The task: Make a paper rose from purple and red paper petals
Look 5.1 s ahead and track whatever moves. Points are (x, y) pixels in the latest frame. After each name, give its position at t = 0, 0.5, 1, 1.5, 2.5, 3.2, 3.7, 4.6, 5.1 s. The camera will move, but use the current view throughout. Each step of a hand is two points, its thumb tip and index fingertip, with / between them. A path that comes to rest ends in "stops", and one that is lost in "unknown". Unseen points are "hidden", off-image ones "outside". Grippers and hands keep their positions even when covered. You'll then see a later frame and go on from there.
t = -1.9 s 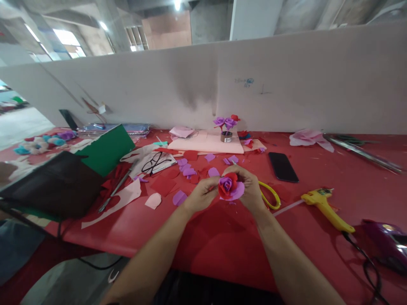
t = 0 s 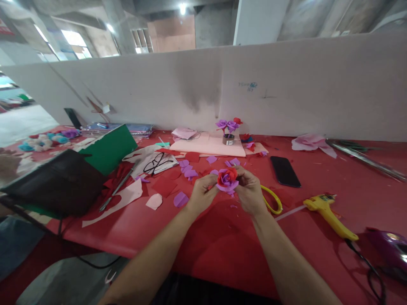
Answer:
red and purple paper rose: (227, 178) (228, 178) (226, 177) (196, 157) (178, 161) (184, 169) hidden hidden hidden
purple paper petal: (228, 188) (229, 188) (229, 187) (227, 168) (230, 185) (230, 185) (218, 175) stops
left hand: (224, 184)/(227, 188) (222, 182)/(226, 187) (222, 182)/(225, 186) (205, 166)/(207, 172) (191, 170)/(187, 170) (207, 174)/(207, 173) (225, 185)/(220, 176) (220, 179)/(215, 178) (216, 176)/(211, 178)
right hand: (225, 183)/(233, 180) (228, 182)/(231, 178) (229, 180)/(230, 177) (232, 170)/(234, 171) (240, 181)/(240, 180) (236, 183)/(238, 185) (227, 174)/(230, 178) (227, 173)/(225, 167) (222, 187)/(222, 179)

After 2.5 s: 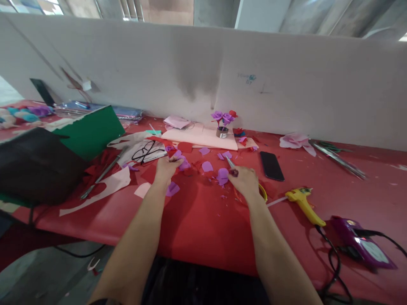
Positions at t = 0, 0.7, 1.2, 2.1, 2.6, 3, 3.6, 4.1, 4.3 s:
red and purple paper rose: (170, 150) (177, 158) hidden hidden hidden hidden hidden hidden hidden
purple paper petal: (223, 175) (223, 175) (211, 167) (211, 166) (209, 167) (206, 166) stops
left hand: (184, 161)/(180, 160) (200, 165)/(200, 163) (217, 176)/(212, 167) (212, 170)/(207, 169) (209, 167)/(204, 169) (209, 167)/(200, 169) (207, 165)/(200, 168) (213, 169)/(203, 169) (212, 170)/(203, 170)
right hand: (230, 173)/(230, 173) (227, 175)/(228, 177) (220, 166)/(222, 169) (220, 164)/(218, 158) (214, 178)/(215, 170) (212, 171)/(212, 173) (215, 166)/(215, 171) (210, 169)/(211, 173) (208, 170)/(210, 176)

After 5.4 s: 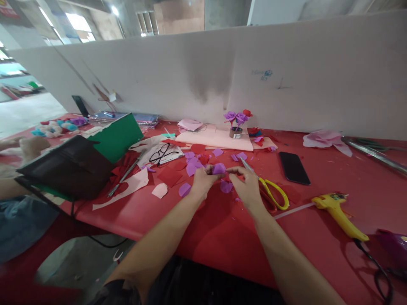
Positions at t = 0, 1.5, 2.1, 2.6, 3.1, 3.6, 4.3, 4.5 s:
left hand: (227, 176)/(220, 172) (217, 165)/(211, 169) (218, 171)/(217, 171) (221, 169)/(218, 169) (225, 171)/(221, 172) (225, 170)/(220, 171) (227, 174)/(222, 175) (227, 176)/(222, 177)
right hand: (230, 175)/(226, 173) (231, 169)/(233, 168) (226, 170)/(227, 170) (222, 173)/(224, 173) (224, 172)/(225, 174) stops

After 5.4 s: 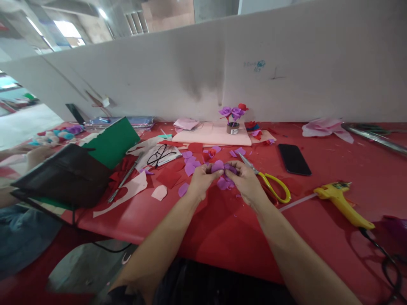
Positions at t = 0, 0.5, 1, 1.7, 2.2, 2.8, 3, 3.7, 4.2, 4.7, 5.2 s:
red and purple paper rose: (210, 153) hidden hidden hidden hidden hidden hidden hidden hidden (222, 160) (244, 164)
purple paper petal: (218, 166) (219, 166) (218, 167) (211, 164) (193, 160) (200, 159) (201, 159) (201, 160) (214, 164) (233, 173) (250, 169)
purple paper petal: (230, 169) (231, 168) (234, 179) (234, 179) hidden hidden hidden hidden hidden hidden hidden
yellow and red handled scissors: (263, 179) (263, 179) (263, 179) (262, 169) (229, 179) (230, 180) (229, 180) (232, 180) (237, 170) (244, 180) (244, 180)
left hand: (227, 170)/(221, 171) (221, 167)/(215, 167) (222, 167)/(214, 170) (212, 161)/(203, 167) (196, 155)/(189, 164) (203, 158)/(197, 164) (203, 158)/(198, 164) (203, 159)/(196, 165) (214, 164)/(207, 166) (236, 177)/(231, 176) (245, 174)/(241, 175)
right hand: (222, 171)/(226, 166) (225, 168)/(228, 166) (235, 161)/(231, 167) (266, 182)/(264, 167) (231, 191)/(232, 175) (230, 192)/(229, 178) (230, 189)/(229, 179) (234, 191)/(231, 179) (243, 178)/(243, 171) (236, 172)/(235, 172) (253, 168)/(253, 166)

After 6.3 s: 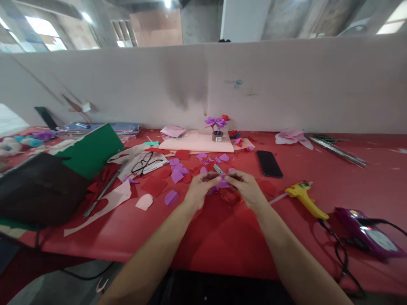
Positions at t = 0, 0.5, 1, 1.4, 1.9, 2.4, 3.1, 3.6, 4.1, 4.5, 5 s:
red and purple paper rose: hidden hidden hidden hidden hidden hidden hidden hidden (191, 176) (197, 215) (188, 229)
purple paper petal: (223, 180) (211, 185) (197, 206) (196, 210) (197, 209) (195, 209) (196, 210) (195, 210) hidden hidden hidden
yellow hot glue gun: (303, 196) (294, 191) (260, 201) (222, 212) (219, 213) (221, 213) (223, 211) (236, 207) (279, 201) (294, 213) (294, 213)
left hand: (220, 179)/(217, 177) (218, 179)/(211, 178) (198, 201)/(195, 202) (198, 204)/(196, 204) (198, 204)/(196, 203) (194, 208)/(194, 207) stops
right hand: (221, 176)/(222, 177) (298, 203)/(298, 192) unknown

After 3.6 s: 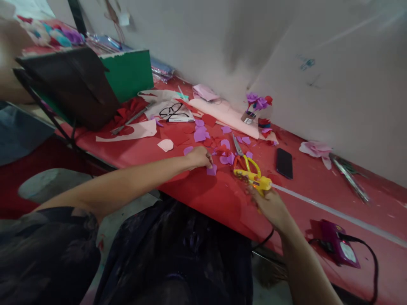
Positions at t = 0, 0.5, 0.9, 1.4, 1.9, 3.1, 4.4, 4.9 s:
red and purple paper rose: hidden (218, 141) (213, 174) (203, 181) (201, 173) (194, 170) (196, 169) (198, 171)
purple paper petal: (211, 170) hidden hidden hidden (240, 191) (226, 186) (221, 186) (224, 183)
yellow hot glue gun: (256, 181) (298, 194) (305, 208) stops
right hand: (246, 185)/(247, 193) (282, 185)/(284, 182) (228, 196)/(224, 192) (226, 206)/(220, 206) (246, 191)/(244, 187) (234, 186)/(229, 179) (229, 187)/(225, 182) (229, 187)/(227, 182)

